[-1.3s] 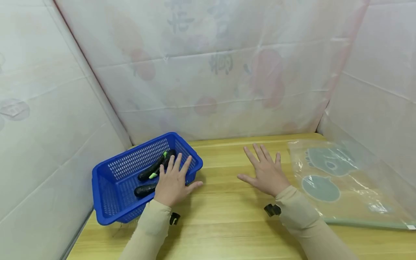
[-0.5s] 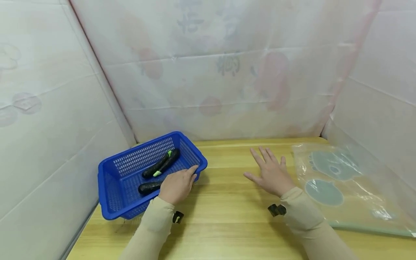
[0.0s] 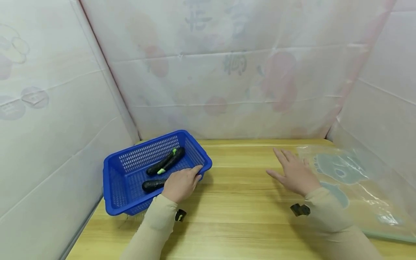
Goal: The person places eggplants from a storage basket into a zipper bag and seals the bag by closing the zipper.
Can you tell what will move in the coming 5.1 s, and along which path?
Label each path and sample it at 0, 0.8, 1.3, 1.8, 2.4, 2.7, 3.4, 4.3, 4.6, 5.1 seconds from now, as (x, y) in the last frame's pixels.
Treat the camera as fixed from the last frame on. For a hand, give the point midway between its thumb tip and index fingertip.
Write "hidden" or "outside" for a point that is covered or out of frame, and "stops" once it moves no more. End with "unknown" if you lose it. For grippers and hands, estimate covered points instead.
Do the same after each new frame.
clear printed zipper bag: (350, 188) (350, 188) (302, 151) (295, 149) (288, 143) (288, 142) (279, 142) (273, 139) (269, 140) (269, 140)
right hand: (277, 160) (295, 173) (284, 168) (279, 168) (272, 164) (271, 162) (280, 160) (270, 161) (256, 158) (261, 169)

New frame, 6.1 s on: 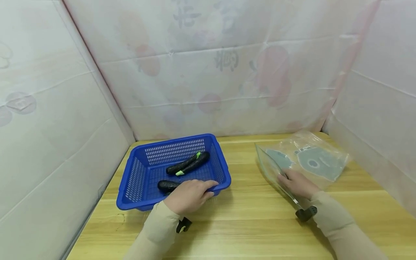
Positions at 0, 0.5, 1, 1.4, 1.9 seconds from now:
clear printed zipper bag: (302, 166) (297, 162) stops
left hand: (223, 190) (222, 189) (223, 189) (223, 189) (217, 184)

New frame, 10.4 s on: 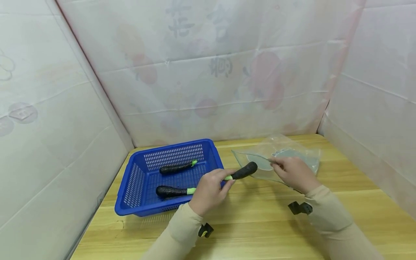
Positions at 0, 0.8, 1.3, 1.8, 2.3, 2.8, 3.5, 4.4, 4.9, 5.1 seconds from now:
clear printed zipper bag: (280, 160) (279, 162) (277, 164) (276, 165) (274, 166) (273, 167) stops
dark eggplant with green stem: (242, 173) (248, 176) (253, 179) (254, 181) (262, 181) (265, 182) (261, 179) stops
left hand: (242, 178) (248, 184) (253, 187) (256, 187) (265, 188) (269, 191) (260, 194) (261, 191) (270, 192) (271, 194)
right hand: (276, 163) (277, 163) (278, 164) (277, 165) (277, 165) (276, 166) (277, 171) (281, 175) stops

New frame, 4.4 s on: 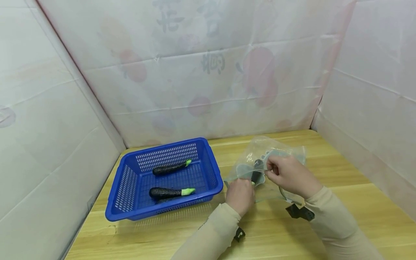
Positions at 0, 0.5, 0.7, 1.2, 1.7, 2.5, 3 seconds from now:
left hand: (256, 189) (265, 190) (267, 192) (276, 195) (275, 195) (251, 177) (237, 170)

